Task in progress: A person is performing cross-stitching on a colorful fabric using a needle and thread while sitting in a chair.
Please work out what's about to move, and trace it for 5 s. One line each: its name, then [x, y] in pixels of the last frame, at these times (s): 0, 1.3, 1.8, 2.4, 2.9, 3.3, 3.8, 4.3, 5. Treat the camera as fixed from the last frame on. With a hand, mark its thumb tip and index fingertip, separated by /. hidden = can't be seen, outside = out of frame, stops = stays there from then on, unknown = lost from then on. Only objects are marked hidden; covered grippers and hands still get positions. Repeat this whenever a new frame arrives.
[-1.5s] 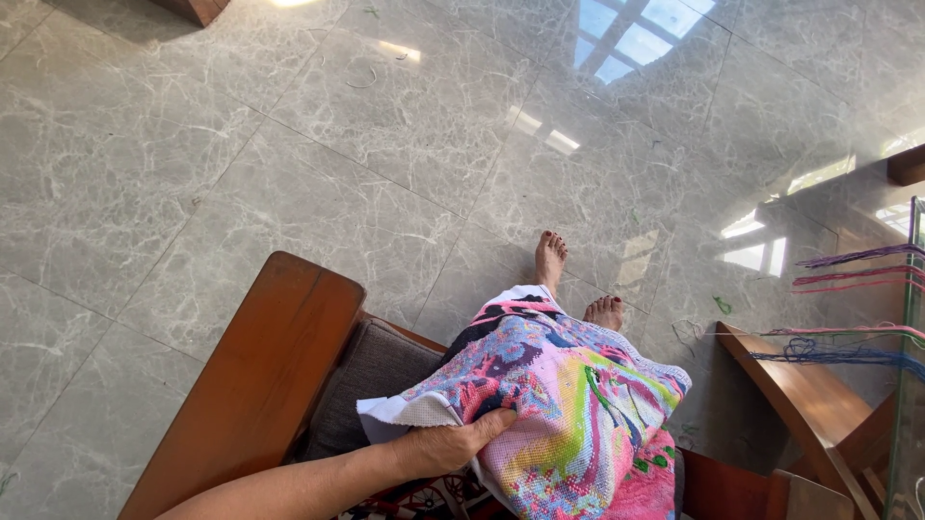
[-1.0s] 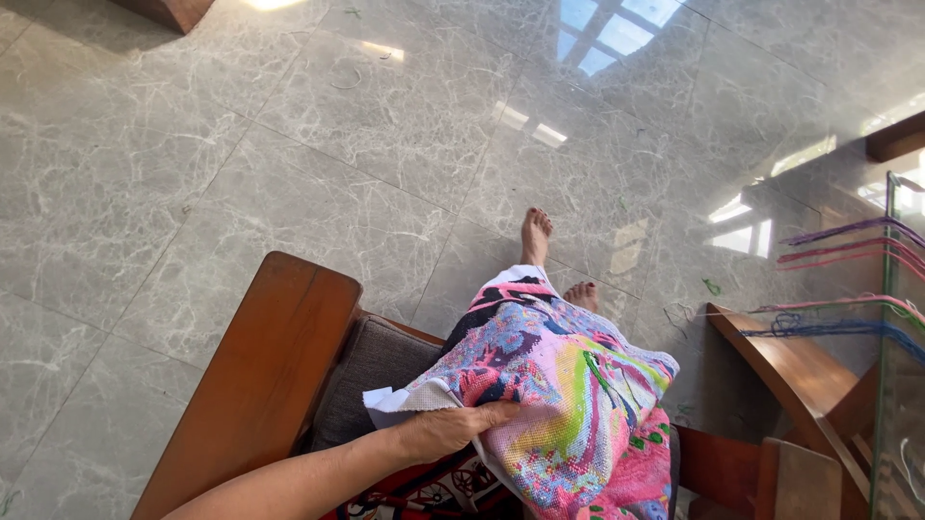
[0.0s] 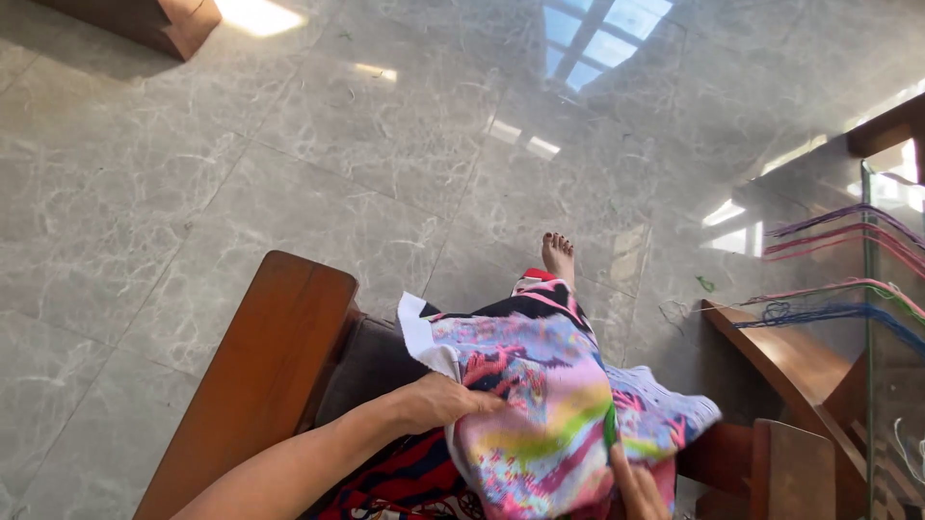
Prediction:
needle with blue thread: hidden [511, 417] [555, 396] [770, 360] [492, 414] [504, 410] stops
left hand: [505, 403]/[504, 370] [508, 423]/[523, 397] [504, 396]/[517, 373] [499, 412]/[510, 387] [489, 418]/[508, 393] [498, 409]/[505, 403] [500, 411]/[512, 390] [500, 411]/[513, 387] [499, 408]/[509, 394]
right hand: [591, 500]/[619, 446] [520, 411]/[524, 417] [595, 382]/[595, 382] [853, 379]/[826, 394] [501, 428]/[494, 423] [512, 421]/[511, 410] [515, 418]/[511, 407] stops

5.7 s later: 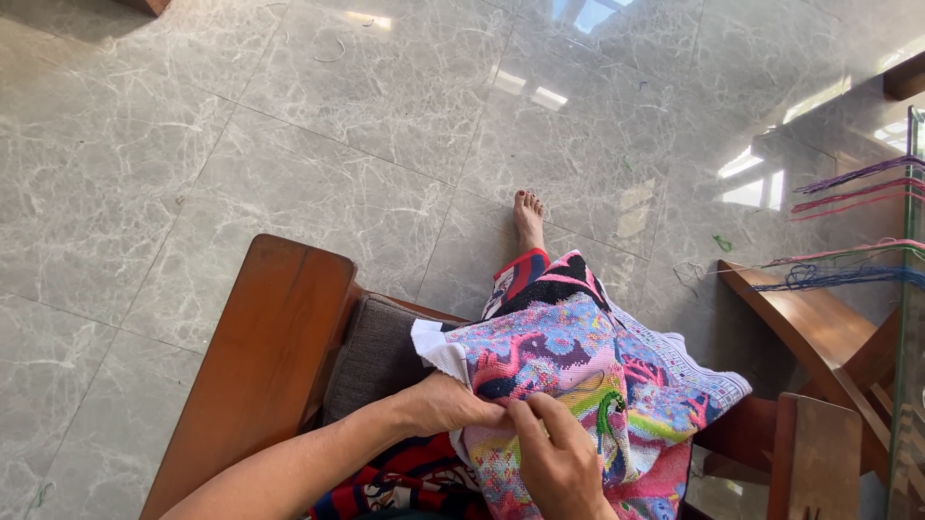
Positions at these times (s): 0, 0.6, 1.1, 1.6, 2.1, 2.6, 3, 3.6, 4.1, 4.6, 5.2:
needle with blue thread: [504, 404] [528, 413] [547, 420] [530, 417] [527, 416] [528, 411] [529, 409] [506, 405] [798, 262] [552, 416] [526, 411]
left hand: [519, 415]/[534, 381] [523, 418]/[539, 381] [528, 425]/[543, 386] [527, 419]/[539, 386] [526, 420]/[538, 383] [523, 406]/[530, 395] [520, 409]/[527, 403] [521, 421]/[537, 393] [513, 416]/[535, 374] [525, 413]/[539, 384] [522, 412]/[536, 375]

